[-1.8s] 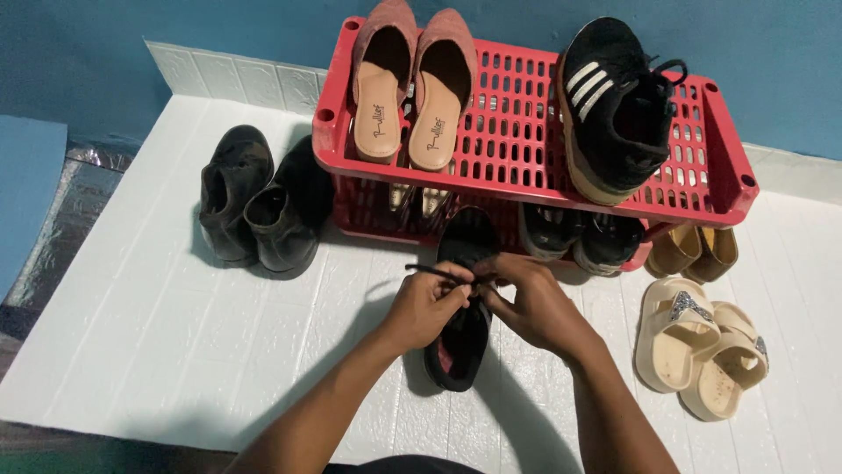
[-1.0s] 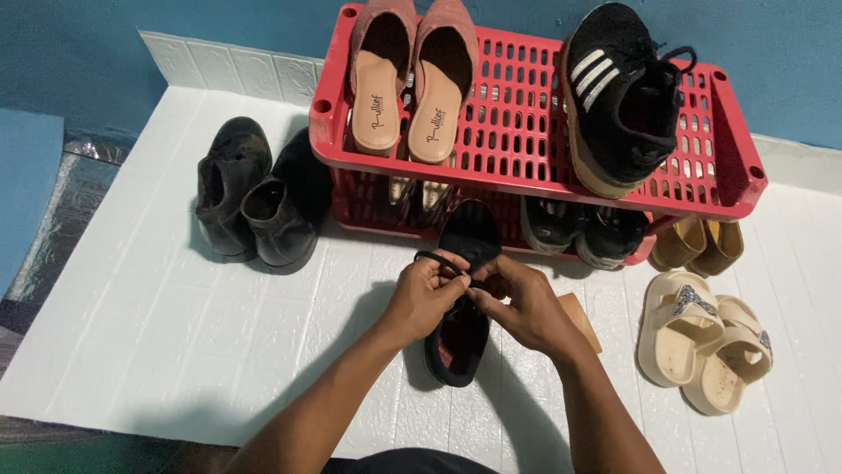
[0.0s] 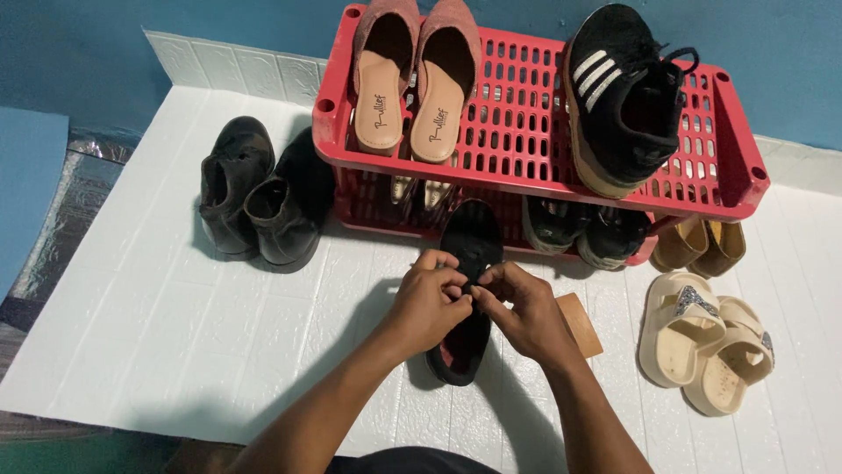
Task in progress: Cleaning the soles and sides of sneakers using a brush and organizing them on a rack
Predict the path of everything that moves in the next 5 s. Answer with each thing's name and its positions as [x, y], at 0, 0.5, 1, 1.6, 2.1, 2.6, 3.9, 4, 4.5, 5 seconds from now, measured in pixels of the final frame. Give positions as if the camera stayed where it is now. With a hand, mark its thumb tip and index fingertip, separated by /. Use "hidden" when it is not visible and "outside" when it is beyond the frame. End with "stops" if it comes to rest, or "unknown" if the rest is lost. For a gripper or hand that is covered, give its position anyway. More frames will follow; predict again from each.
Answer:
black sneaker with white stripes: [466, 292] [467, 292] [466, 292] [468, 289] [468, 290] [464, 291] [454, 283] [452, 279] [459, 299] [456, 312]
wooden shoe brush: [579, 325] [579, 325] [579, 325] [579, 325] [579, 325] [579, 325] [575, 311] [576, 313] [579, 312] [480, 290]
left hand: [467, 299]/[463, 282] [470, 300]/[459, 294] [465, 299]/[457, 290] [472, 302]/[465, 293] [468, 302]/[459, 296] [442, 295]/[431, 292] [441, 323]/[420, 278] [432, 322]/[415, 268] [431, 339]/[442, 286] [435, 344]/[416, 280]
right hand: [474, 293]/[480, 290] [475, 295]/[474, 277] [477, 297]/[470, 303] [484, 289]/[478, 294] [482, 289]/[477, 296] [484, 292]/[482, 300] [560, 325]/[582, 297] [568, 326]/[585, 296] [566, 314]/[584, 295] [479, 313]/[480, 281]

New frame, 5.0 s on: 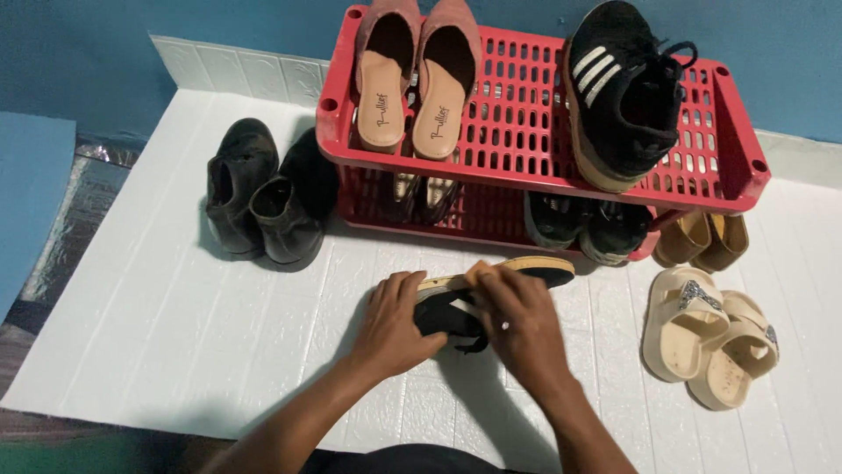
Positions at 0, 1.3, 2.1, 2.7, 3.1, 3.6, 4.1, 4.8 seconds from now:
black sneaker with white stripes: [459, 304] [479, 296] [513, 260] [522, 266] [512, 253] [509, 257] [505, 259] [480, 247]
wooden shoe brush: [482, 276] [569, 265] [569, 233] [571, 241] [560, 248] [549, 262] [546, 270] [552, 243]
left hand: [438, 336]/[420, 273] [444, 335]/[419, 260] [539, 310]/[513, 193] [541, 309]/[525, 200] [530, 291]/[513, 188] [526, 291]/[508, 189] [523, 291]/[508, 191] [501, 280]/[483, 174]
right hand: [481, 303]/[482, 271] [558, 273]/[570, 252] [562, 256]/[564, 222] [574, 264]/[577, 227] [564, 260]/[559, 239] [554, 267]/[549, 245] [549, 273]/[546, 253] [552, 265]/[552, 232]

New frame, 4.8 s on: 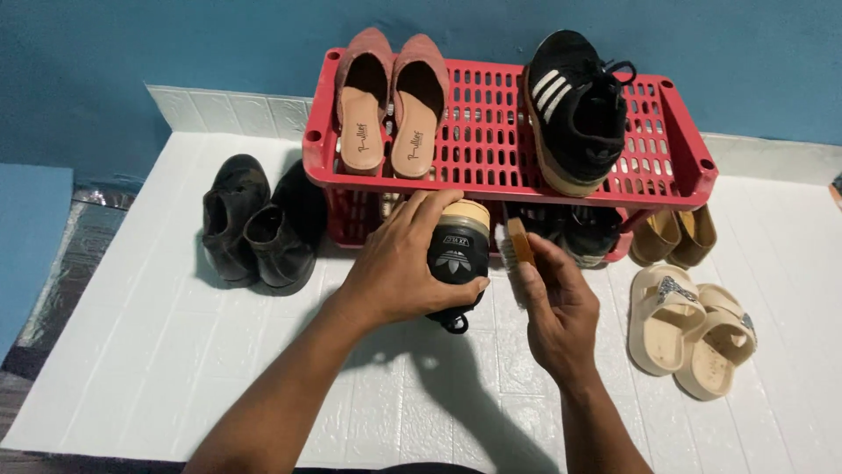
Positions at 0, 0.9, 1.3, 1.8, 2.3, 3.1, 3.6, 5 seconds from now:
black sneaker with white stripes: [457, 257] [454, 259] [456, 258] [451, 254] [416, 262] [419, 295] [425, 292] [415, 299]
wooden shoe brush: [517, 248] [497, 222] [497, 226] [495, 229] [464, 243] [448, 276] [501, 271] [499, 267]
left hand: [479, 286]/[454, 191] [480, 289]/[438, 194] [471, 271]/[440, 188] [454, 241]/[433, 181] [417, 254]/[394, 185] [412, 324]/[372, 262] [406, 321]/[372, 260] [389, 339]/[359, 287]
right hand: [525, 270]/[523, 239] [505, 244]/[505, 210] [503, 246]/[504, 213] [501, 248]/[503, 217] [472, 254]/[468, 229] [458, 287]/[459, 261] [493, 283]/[500, 259] [492, 278]/[507, 258]

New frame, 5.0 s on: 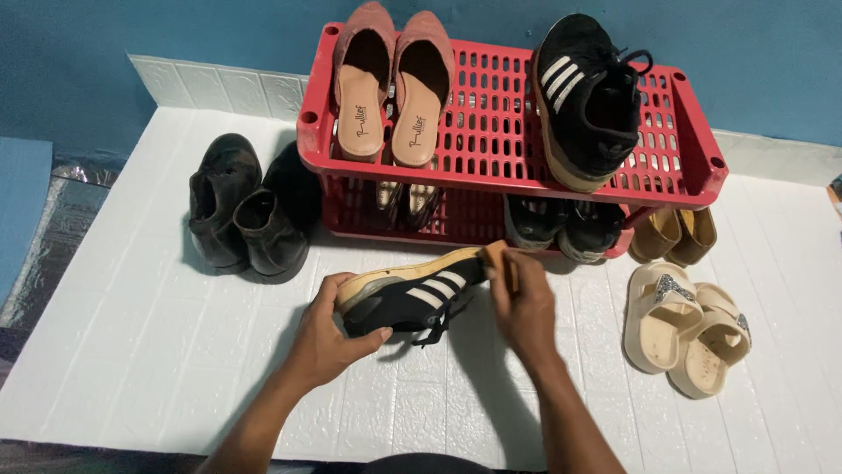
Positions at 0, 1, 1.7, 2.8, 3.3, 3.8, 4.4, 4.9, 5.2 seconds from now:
black sneaker with white stripes: [414, 294] [436, 294] [441, 286] [452, 299] [443, 311] [444, 308] [443, 304] [449, 303] [451, 303]
wooden shoe brush: [501, 263] [495, 274] [528, 270] [543, 270] [468, 274] [476, 274] [474, 273] [504, 269] [506, 271]
left hand: [386, 335]/[356, 280] [387, 294]/[371, 287] [409, 287]/[387, 285] [432, 344]/[413, 284] [430, 344]/[422, 277] [435, 342]/[422, 278] [440, 341]/[422, 277] stops
right hand: [494, 274]/[509, 254] [488, 287]/[504, 266] [526, 275]/[537, 258] [539, 275]/[551, 262] [470, 294]/[477, 270] [481, 292]/[494, 266] [477, 294]/[490, 266] [503, 287]/[521, 262] [500, 291]/[517, 267]

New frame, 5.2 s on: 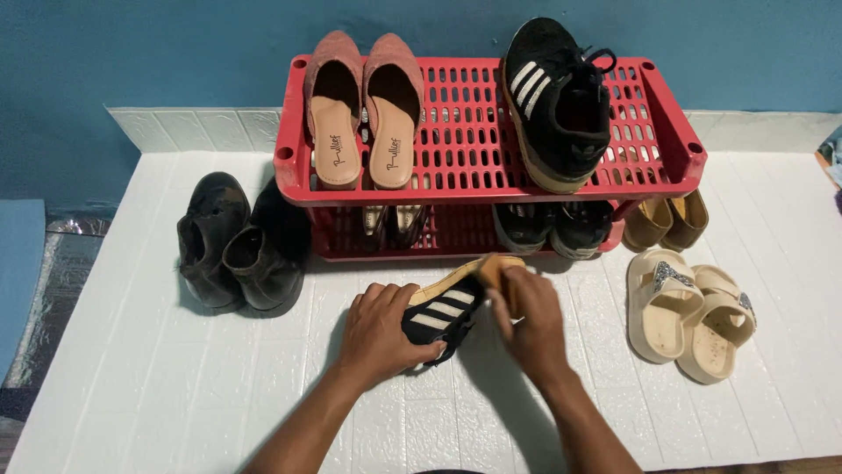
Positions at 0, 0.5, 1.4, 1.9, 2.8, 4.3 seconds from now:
black sneaker with white stripes: [443, 312] [439, 311] [443, 276] [441, 275] [426, 297] [406, 290]
wooden shoe brush: [493, 275] [460, 274] [492, 231] [479, 239] [439, 238] [432, 286]
left hand: [440, 352]/[413, 290] [436, 348]/[415, 287] [444, 332]/[418, 284] [448, 331]/[427, 270] [418, 244]/[422, 216] [388, 235]/[393, 219]
right hand: [490, 296]/[504, 270] [460, 295]/[471, 264] [486, 248]/[507, 217] [473, 268]/[498, 230] [451, 258]/[457, 214] [439, 311]/[449, 271]

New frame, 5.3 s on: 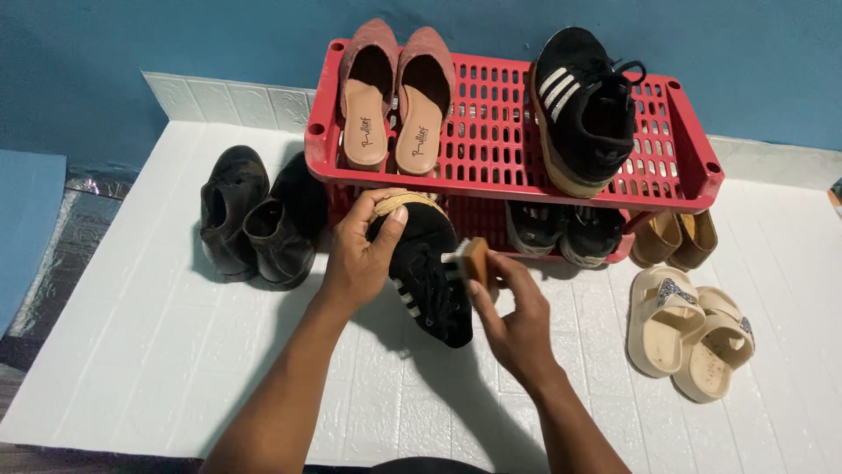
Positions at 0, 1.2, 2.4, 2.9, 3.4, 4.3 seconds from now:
black sneaker with white stripes: [424, 270] [377, 305] [421, 302] [420, 304] [437, 301] [440, 300]
wooden shoe brush: [474, 266] [456, 299] [494, 270] [481, 269] [447, 275] [494, 264]
left hand: [402, 212]/[403, 197] [325, 286]/[329, 272] [377, 317]/[378, 293] [381, 320]/[375, 296] [450, 311]/[427, 273] [451, 308]/[425, 281]
right hand: [473, 285]/[488, 252] [457, 309]/[461, 280] [493, 283]/[499, 258] [482, 287]/[488, 266] [456, 293]/[459, 271] [494, 279]/[501, 260]

